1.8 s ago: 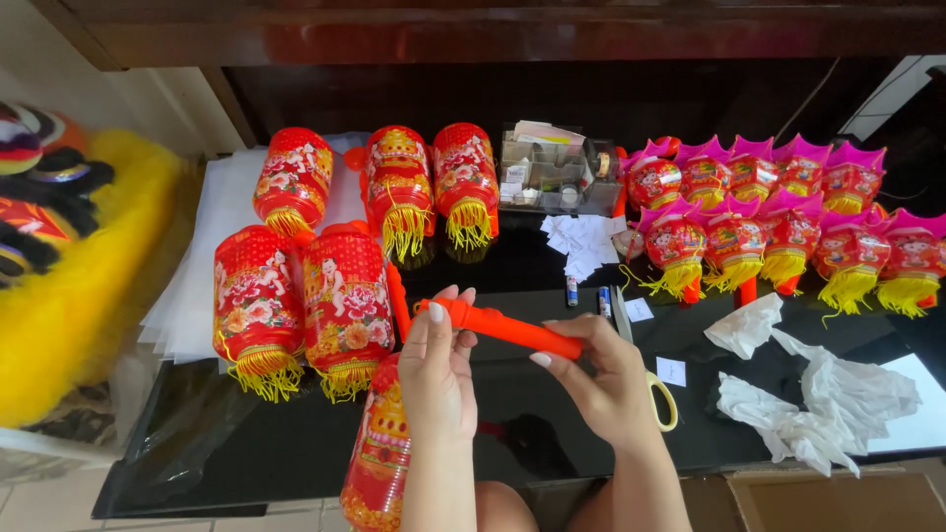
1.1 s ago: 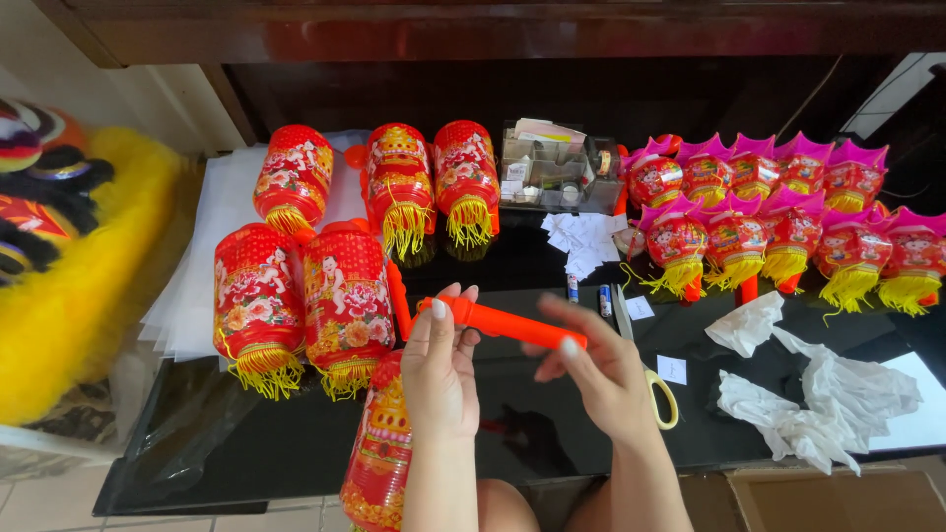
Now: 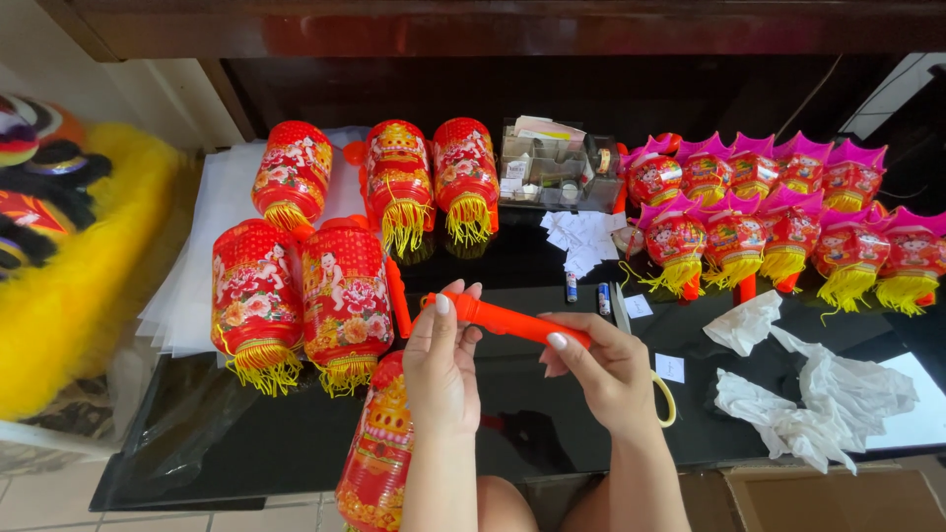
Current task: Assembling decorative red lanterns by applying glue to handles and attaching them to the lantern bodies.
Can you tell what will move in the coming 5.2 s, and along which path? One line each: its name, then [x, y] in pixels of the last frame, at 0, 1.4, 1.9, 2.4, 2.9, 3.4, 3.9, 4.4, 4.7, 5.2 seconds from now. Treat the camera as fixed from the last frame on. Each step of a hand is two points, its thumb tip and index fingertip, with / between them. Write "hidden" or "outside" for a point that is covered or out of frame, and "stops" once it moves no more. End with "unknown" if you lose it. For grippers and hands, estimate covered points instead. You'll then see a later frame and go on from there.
red plastic tube handle: [520, 325] [473, 312] [506, 334] [504, 335] [511, 332] [511, 329] [514, 337] stops
blue and white AA battery: [571, 288] hidden hidden [566, 277] [532, 331] hidden hidden hidden hidden hidden
blue and white AA battery: [603, 299] [603, 299] [603, 299] [603, 299] [603, 299] [603, 299] [605, 291] [591, 261] [590, 314] [569, 327]
left hand: [440, 302]/[460, 285] [499, 315]/[478, 299] [518, 347]/[517, 313] [502, 346]/[510, 316] [512, 346]/[518, 322] [511, 343]/[512, 319] [510, 351]/[522, 317] stops
right hand: [556, 337]/[543, 320] [547, 257]/[546, 266] [577, 294]/[584, 261] [573, 285]/[584, 249] [535, 337]/[534, 315] [585, 311]/[575, 274] [594, 303]/[612, 283] [592, 268]/[588, 259] [592, 327]/[584, 301] [566, 341]/[573, 310]

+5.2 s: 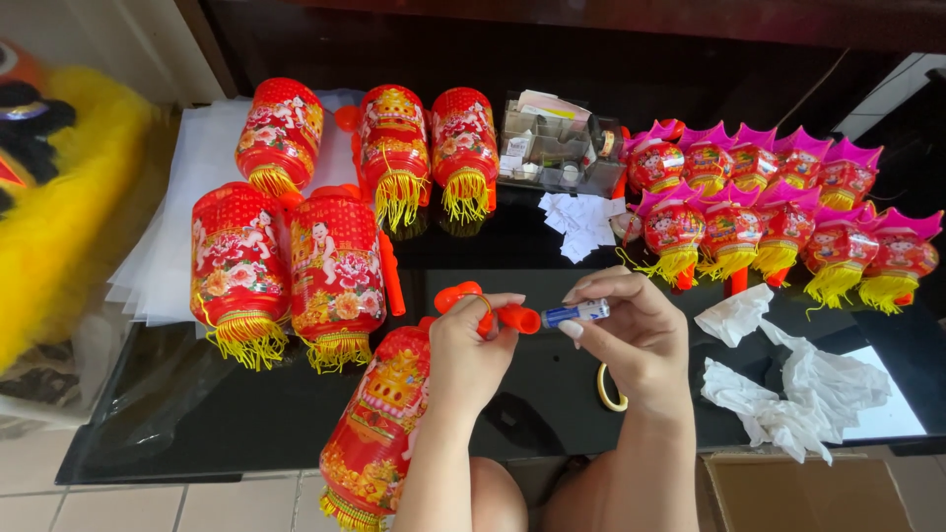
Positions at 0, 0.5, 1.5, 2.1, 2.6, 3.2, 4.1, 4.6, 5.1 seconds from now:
red plastic tube handle: [516, 318] [514, 315] [552, 306] [534, 364] [531, 358] [526, 323] stops
blue and white AA battery: [575, 312] [540, 316] hidden hidden hidden hidden hidden hidden hidden
left hand: [507, 334]/[517, 303] [511, 329]/[519, 301] [487, 311]/[512, 266] [459, 279]/[475, 270] [476, 284]/[487, 275] [486, 289]/[482, 269] [493, 291]/[480, 265] [479, 288]/[467, 262] [484, 290]/[473, 263]
right hand: [571, 326]/[581, 294] [545, 321]/[527, 304] [561, 288]/[538, 279] [518, 350]/[506, 359] [511, 347]/[502, 352] [522, 333]/[517, 322] [522, 324]/[525, 291] [525, 320]/[516, 279] [550, 299]/[536, 267]

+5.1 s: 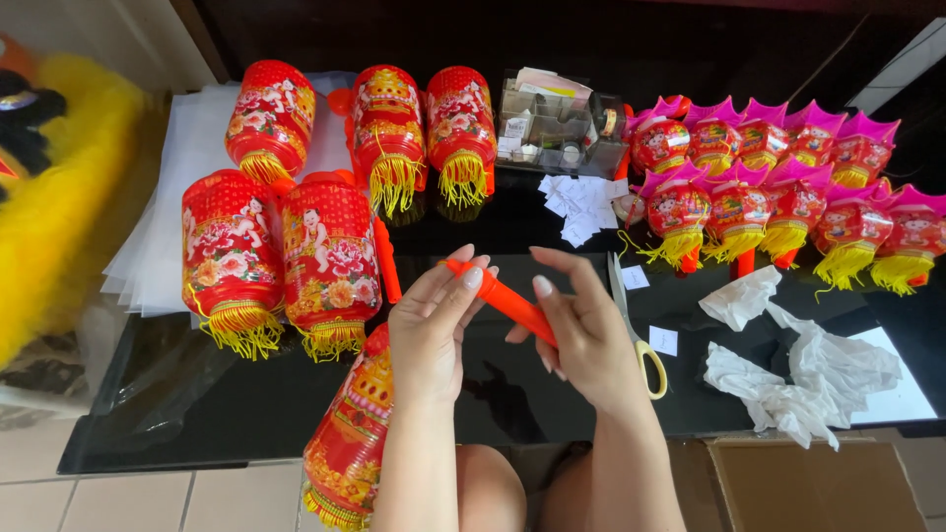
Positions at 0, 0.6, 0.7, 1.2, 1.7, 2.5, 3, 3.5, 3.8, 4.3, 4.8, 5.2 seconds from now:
red cylindrical lantern with gold print and yellow tassel: [358, 423] [358, 423] [358, 423] [358, 423] [358, 423] [358, 423] [358, 423] [529, 362] [534, 365] [466, 322] [463, 315] [493, 291]
red plastic tube handle: [519, 309] [518, 309] [523, 314] [517, 312] [516, 311] [522, 310] [546, 305] [645, 310] [699, 293] [600, 270] [583, 268] [600, 253]
left hand: [479, 278]/[467, 250] [477, 278]/[468, 254] [478, 280]/[469, 256] [470, 277]/[462, 255] [474, 278]/[463, 253] [486, 281]/[475, 252] [518, 317]/[501, 277] [519, 436]/[495, 288] [526, 400]/[525, 315] [413, 320]/[439, 285] [404, 310]/[437, 273] [429, 265]/[456, 267]
right hand: [546, 286]/[533, 253] [534, 299]/[524, 268] [504, 341]/[516, 293] [497, 351]/[515, 276] [487, 351]/[508, 291] [523, 318]/[510, 318] [558, 301]/[541, 312] [674, 328]/[626, 283] [717, 309]/[669, 291] [612, 272]/[567, 290] [596, 274]/[552, 290] [612, 252]/[570, 270]

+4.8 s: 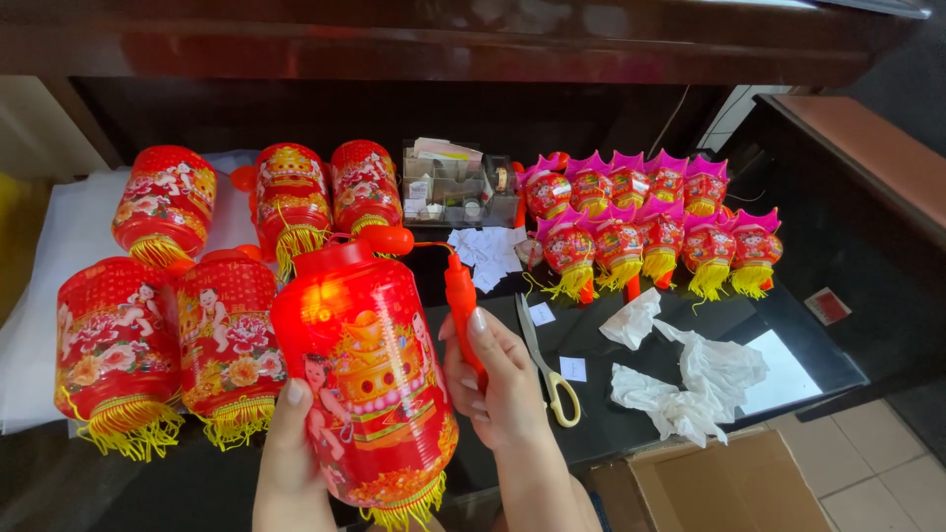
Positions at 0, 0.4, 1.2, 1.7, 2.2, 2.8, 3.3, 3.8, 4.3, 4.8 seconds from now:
red cylindrical lantern with gold print and yellow tassel: [365, 377] [388, 350] [405, 326] [404, 324] [441, 381] [438, 428] [444, 410] [390, 325] [424, 351] [392, 337]
red plastic tube handle: [466, 318] [485, 301] [498, 299] [496, 300] [549, 393] [553, 430] [557, 411] [489, 322] [512, 315] [490, 321]
left hand: [302, 381]/[341, 338] [324, 333]/[357, 331] [381, 359]/[363, 335] [382, 361]/[362, 337] [415, 461]/[377, 330] [412, 460]/[385, 336] [415, 485]/[389, 332] [327, 337]/[373, 324] [340, 340]/[381, 304] [333, 369]/[368, 357]
right hand: [475, 322]/[443, 341] [493, 299]/[462, 320] [510, 296]/[474, 310] [508, 298]/[474, 310] [545, 392]/[526, 391] [552, 429]/[529, 429] [563, 409]/[527, 409] [509, 292]/[470, 309] [533, 291]/[497, 301] [501, 296]/[473, 303]

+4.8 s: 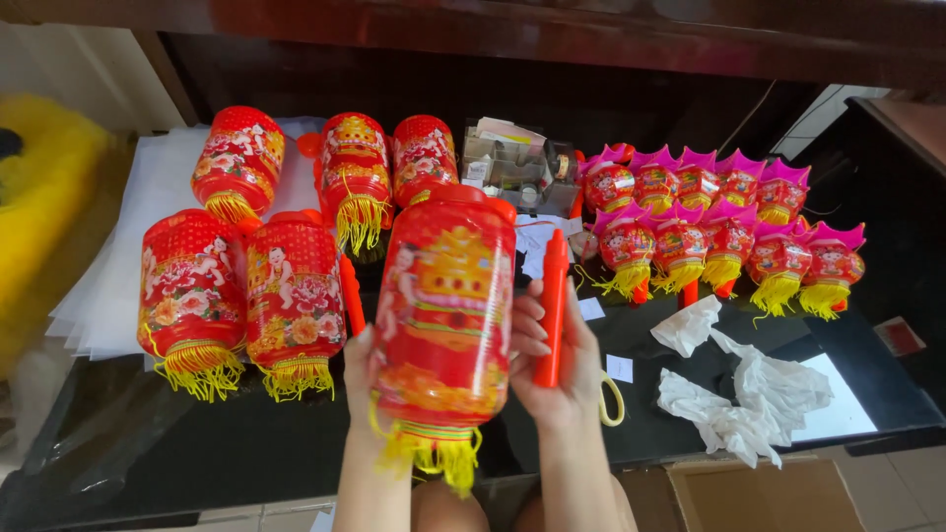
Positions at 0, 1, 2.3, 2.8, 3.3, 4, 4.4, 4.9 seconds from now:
red cylindrical lantern with gold print and yellow tassel: [445, 313] [439, 305] [451, 304] [461, 307] stops
left hand: [388, 338]/[421, 330] [377, 315]/[432, 302] [387, 305]/[441, 288] [395, 307]/[453, 296] stops

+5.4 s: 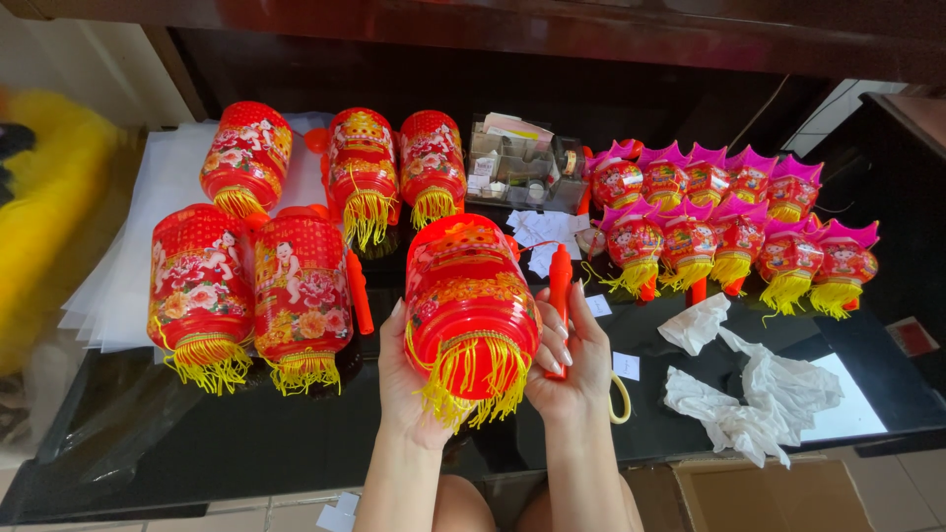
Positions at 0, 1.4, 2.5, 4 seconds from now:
red cylindrical lantern with gold print and yellow tassel: [469, 303] [462, 332] [482, 335] [453, 332]
red plastic tube handle: [559, 307] [555, 325] [582, 306] [500, 322]
left hand: [406, 303]/[458, 292] [434, 412]/[449, 315] [481, 351]/[403, 290] [458, 340]/[422, 318]
right hand: [577, 290]/[550, 299] [569, 326]/[545, 281] [561, 342]/[553, 310] [496, 301]/[483, 312]

